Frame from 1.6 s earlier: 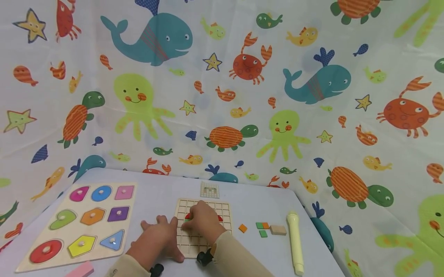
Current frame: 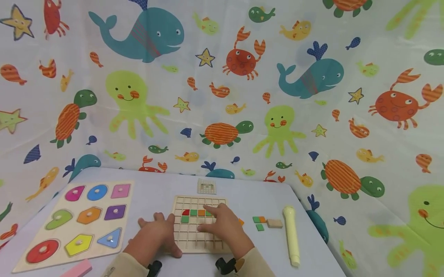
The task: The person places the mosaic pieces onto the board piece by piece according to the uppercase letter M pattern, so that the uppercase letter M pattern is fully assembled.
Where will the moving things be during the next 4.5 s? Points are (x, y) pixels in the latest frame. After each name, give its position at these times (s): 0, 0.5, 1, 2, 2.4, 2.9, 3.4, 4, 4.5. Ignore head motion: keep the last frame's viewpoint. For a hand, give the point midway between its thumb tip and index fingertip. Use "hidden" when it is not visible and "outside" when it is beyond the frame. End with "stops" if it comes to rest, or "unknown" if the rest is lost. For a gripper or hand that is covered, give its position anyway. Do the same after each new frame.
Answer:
orange square mosaic tile: (241, 222) (241, 222) (240, 222) (184, 233) (181, 236) (185, 229) stops
right hand: (197, 219) (236, 221) (235, 227) (189, 232) (178, 239) (181, 235) (180, 235) (177, 234) (230, 235)

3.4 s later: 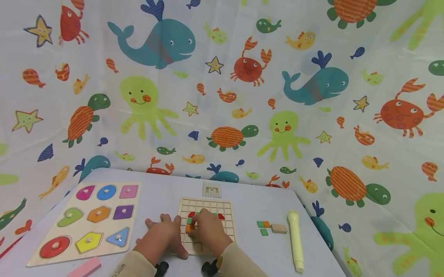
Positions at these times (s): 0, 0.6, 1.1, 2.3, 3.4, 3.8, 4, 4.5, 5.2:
green square mosaic tile: (264, 232) (264, 232) hidden (260, 230) (240, 227) (228, 226) (223, 225) (210, 222) (204, 219)
right hand: (185, 234) (183, 233) (234, 236) (257, 237) (235, 231) (222, 231) (217, 231) (205, 228) (199, 223)

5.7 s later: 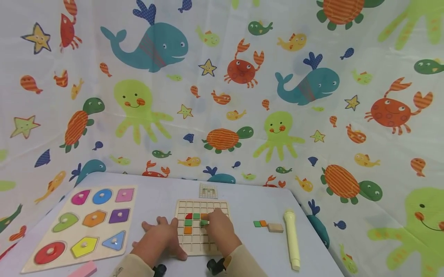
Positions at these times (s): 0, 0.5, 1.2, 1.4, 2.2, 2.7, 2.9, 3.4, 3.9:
green square mosaic tile: (257, 224) (257, 224) (257, 224) (257, 224) (251, 217) (250, 219) (250, 219) (249, 221) (239, 220)
right hand: (199, 227) (203, 242) (251, 230) (256, 232) (247, 221) (247, 224) (247, 224) (245, 226) (235, 225)

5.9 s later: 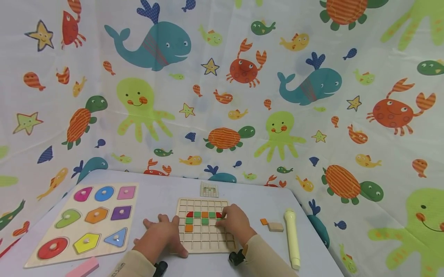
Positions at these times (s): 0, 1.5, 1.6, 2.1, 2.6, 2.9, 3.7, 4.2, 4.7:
orange square mosaic tile: (264, 222) (264, 222) (264, 222) (264, 221) (259, 221) (255, 222) (252, 222) (251, 223) (238, 224)
right hand: (214, 224) (260, 224) (261, 225) (261, 227) (257, 227) (254, 228) (250, 227) (247, 228) (234, 230)

